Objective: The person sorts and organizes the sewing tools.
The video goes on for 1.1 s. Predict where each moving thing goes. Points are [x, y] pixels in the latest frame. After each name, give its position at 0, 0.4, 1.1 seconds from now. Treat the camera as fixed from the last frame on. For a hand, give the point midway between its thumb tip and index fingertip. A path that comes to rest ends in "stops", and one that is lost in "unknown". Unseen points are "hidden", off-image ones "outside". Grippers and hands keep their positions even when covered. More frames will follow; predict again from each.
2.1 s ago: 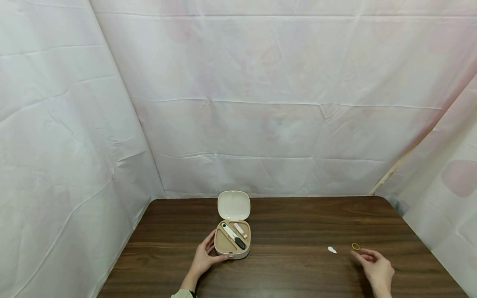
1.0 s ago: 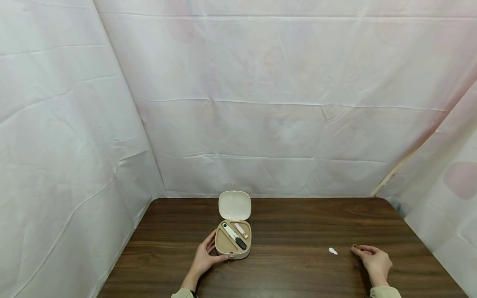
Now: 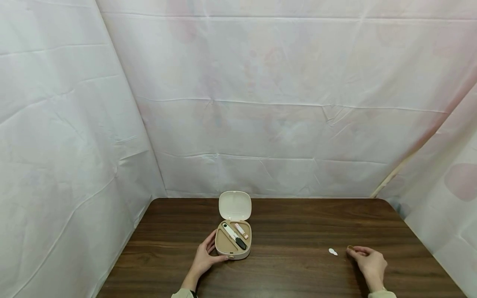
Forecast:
gold thimble ring: [350, 248] [341, 246] [319, 244]
right hand: [353, 253] [343, 251] [323, 249]

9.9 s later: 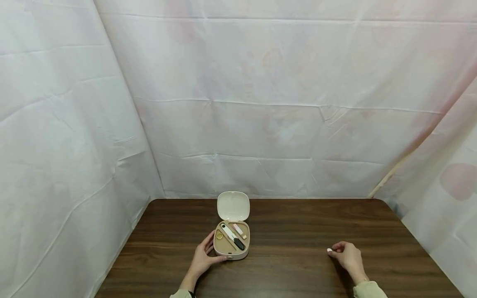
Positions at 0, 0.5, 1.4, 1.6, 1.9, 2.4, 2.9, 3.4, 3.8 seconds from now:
white needle threader: hidden [329, 250] [320, 252] [314, 251] [304, 250] [288, 249] [270, 244] [252, 239] [240, 237]

